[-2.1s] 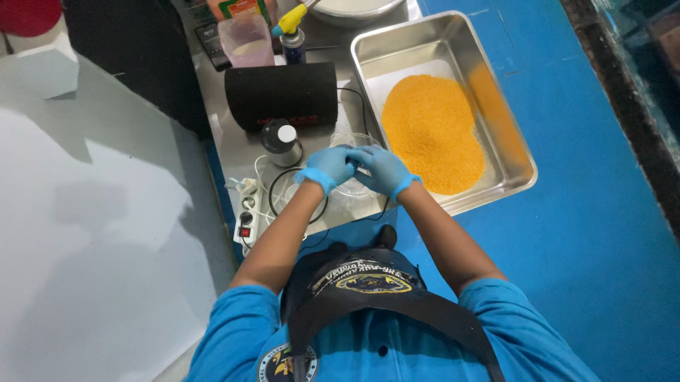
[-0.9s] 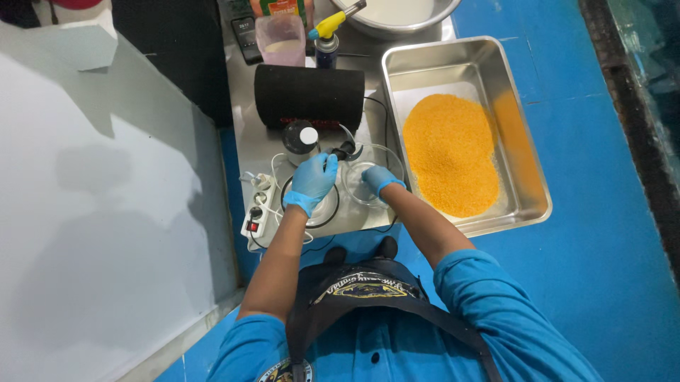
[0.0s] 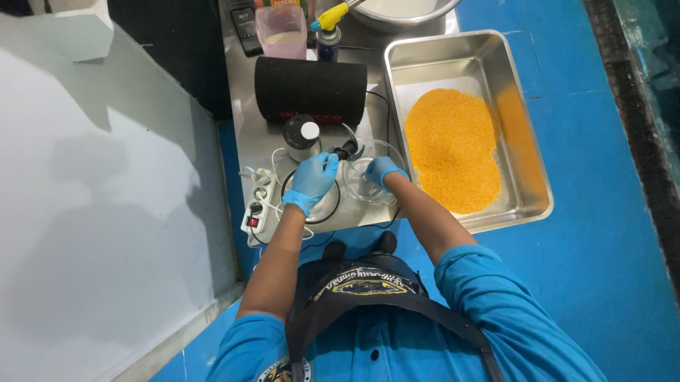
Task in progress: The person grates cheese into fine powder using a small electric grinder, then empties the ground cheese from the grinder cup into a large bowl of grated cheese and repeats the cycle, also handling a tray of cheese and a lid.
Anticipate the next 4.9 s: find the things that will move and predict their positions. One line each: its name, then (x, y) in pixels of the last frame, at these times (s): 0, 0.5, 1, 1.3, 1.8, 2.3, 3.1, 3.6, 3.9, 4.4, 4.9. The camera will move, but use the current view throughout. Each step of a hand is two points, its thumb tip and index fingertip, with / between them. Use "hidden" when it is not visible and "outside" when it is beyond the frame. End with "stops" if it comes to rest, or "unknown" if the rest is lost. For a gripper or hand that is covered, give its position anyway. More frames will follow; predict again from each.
clear plastic grinder cup: (372, 173) (372, 173) (372, 173) (372, 173) (372, 173) (372, 173) (370, 174) (369, 173) (370, 171) (390, 176) (486, 247)
grinder blade with black shaft: (346, 150) (350, 153) (375, 156) (367, 172) (367, 171) (366, 170) (367, 174) (367, 176) (366, 174) (384, 176) (477, 242)
left hand: (335, 156)/(332, 167) (342, 158)/(337, 163) (379, 159)/(373, 163) (352, 154)/(341, 162) (334, 164)/(324, 175) (337, 167)/(328, 175) (343, 168)/(342, 156) (349, 171)/(343, 164) (348, 172)/(347, 174) (359, 182)/(353, 161) (457, 232)/(467, 213)
right hand: (360, 178)/(364, 173) (384, 161)/(376, 151) (373, 159)/(371, 151) (363, 173)/(363, 167) (364, 175)/(367, 171) (358, 176)/(368, 169) (372, 170)/(369, 171) (363, 174)/(369, 169) (390, 181)/(398, 177) (403, 200)/(399, 190) (510, 290)/(500, 275)

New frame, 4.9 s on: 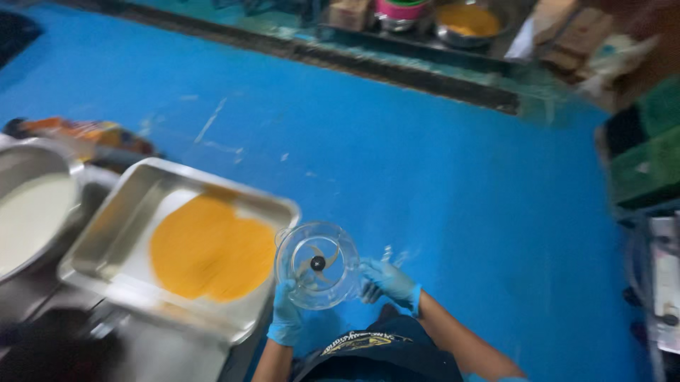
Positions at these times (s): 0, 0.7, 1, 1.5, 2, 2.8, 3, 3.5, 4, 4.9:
clear plastic grinder cup: (318, 264) (421, 154) (452, 72) (449, 35) (447, 30) (444, 36) (440, 49) (441, 45) (445, 37) (445, 37)
grinder blade with black shaft: (318, 263) (416, 160) (448, 79) (446, 44) (444, 35) (444, 39) (440, 50) (440, 47) (446, 37) (446, 37)
large round steel bowl of grated cheese: (469, 22) (469, 22) (469, 22) (469, 22) (469, 22) (471, 17) (476, 5) stops
left hand: (294, 281)/(291, 255) (395, 160)/(399, 159) (429, 81)/(426, 77) (429, 51)/(423, 52) (429, 43)/(424, 46) (434, 44)/(438, 44) (427, 54)/(425, 57) (428, 55)/(426, 59) (440, 63)/(442, 66) (451, 40)/(458, 39)
right hand: (364, 266)/(355, 261) (491, 166)/(484, 175) (522, 153)/(510, 165) (509, 67)/(505, 75) (465, 66)/(466, 61) (467, 75)/(459, 73) (464, 74)/(461, 74) (457, 78)/(452, 82) (473, 59)/(473, 65) (463, 33)/(457, 37)

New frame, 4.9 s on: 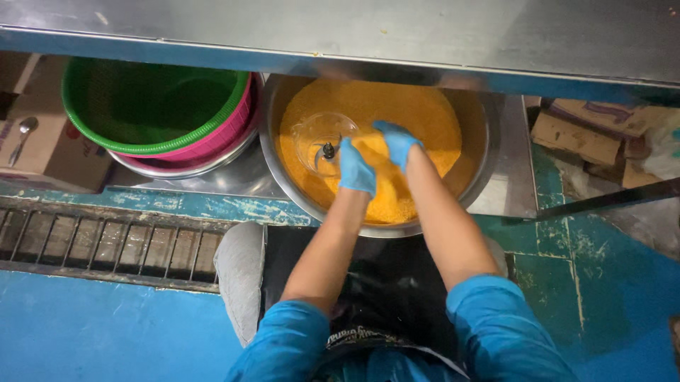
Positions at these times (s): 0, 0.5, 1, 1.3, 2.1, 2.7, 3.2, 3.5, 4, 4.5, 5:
left hand: (347, 137)/(365, 130) (354, 176)/(348, 181) (379, 162)/(391, 150) (350, 140)/(361, 129) (386, 161)/(400, 148) (350, 174)/(350, 169) (371, 167)/(371, 168) (380, 139)/(380, 131) (370, 177)/(363, 176) (388, 166)/(390, 157) (329, 130)/(325, 122)
right hand: (372, 119)/(360, 124) (396, 145)/(398, 143) (380, 148)/(369, 152) (361, 122)/(355, 126) (388, 157)/(378, 160) (383, 120)/(379, 117) (379, 159)/(366, 164) (382, 128)/(374, 133) (394, 146)/(396, 148) (385, 157)/(381, 161) (342, 126)/(344, 114)

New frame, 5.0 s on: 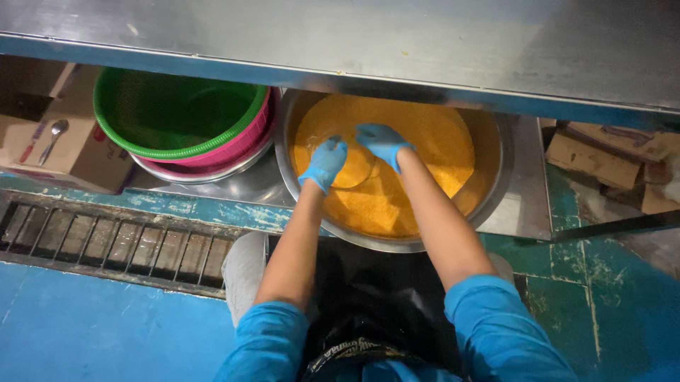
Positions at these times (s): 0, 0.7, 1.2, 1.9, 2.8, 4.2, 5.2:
clear plastic grinder cup: (345, 160) (343, 160) (344, 162) (388, 166) (326, 378) hidden hidden
grinder blade with black shaft: (342, 160) (342, 159) (343, 161) hidden (324, 372) hidden hidden
left hand: (343, 142)/(339, 134) (316, 144)/(312, 137) (310, 141)/(310, 146) (357, 151)/(352, 133) (269, 379)/(281, 368) unknown
right hand: (356, 139)/(358, 127) (376, 173)/(396, 147) (388, 164)/(388, 163) (419, 148)/(420, 158) (347, 276)/(352, 274) unknown

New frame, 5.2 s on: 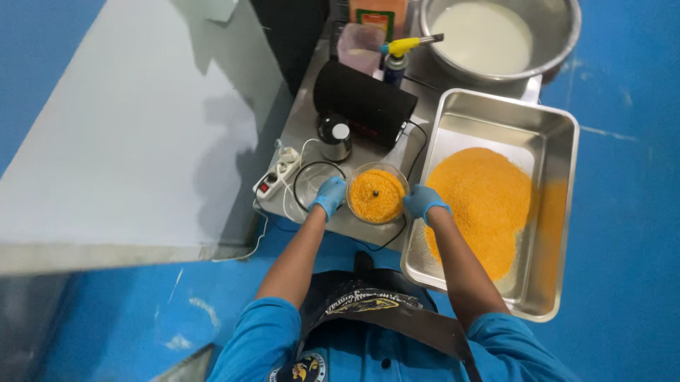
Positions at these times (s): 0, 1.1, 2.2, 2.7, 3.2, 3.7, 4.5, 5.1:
clear lid with black rim: (318, 187) (319, 188) (375, 180) (374, 185) (373, 186) (375, 187) (368, 185) (368, 186)
left hand: (348, 176)/(352, 182) (326, 171)/(320, 169) (364, 165)/(380, 151) (361, 173)/(370, 154) (360, 172)/(365, 161) (366, 165)/(369, 165) (360, 168)/(360, 174) (361, 167)/(360, 175)
right hand: (406, 198)/(410, 202) (334, 207)/(339, 210) (418, 190)/(431, 179) (415, 192)/(422, 192) (413, 196)/(422, 192) (406, 207)/(421, 194) (376, 189)/(409, 171) (377, 191)/(409, 171)

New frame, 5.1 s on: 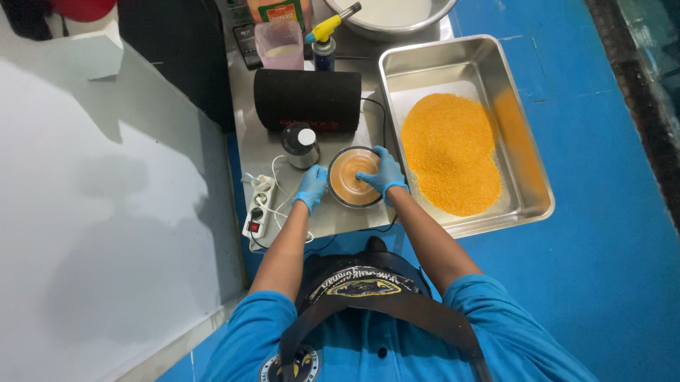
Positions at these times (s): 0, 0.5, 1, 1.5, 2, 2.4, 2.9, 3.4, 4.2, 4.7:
black and steel grinder motor: (301, 144) (301, 144) (301, 144) (299, 145) (301, 131) (351, 166) stops
left hand: (329, 162)/(330, 169) (324, 165)/(327, 170) (318, 166)/(323, 170) (310, 186)/(315, 189) (294, 196)/(300, 194) (304, 188)/(310, 188) (349, 210)/(348, 197) (357, 225)/(357, 203) stops
right hand: (356, 176)/(375, 145) (374, 160)/(378, 145) (382, 167)/(379, 159) (301, 159)/(282, 120) (314, 143)/(285, 105) (364, 180)/(336, 143) (371, 185)/(345, 152) (346, 180)/(366, 142) (352, 185)/(354, 141) (355, 184)/(338, 153)

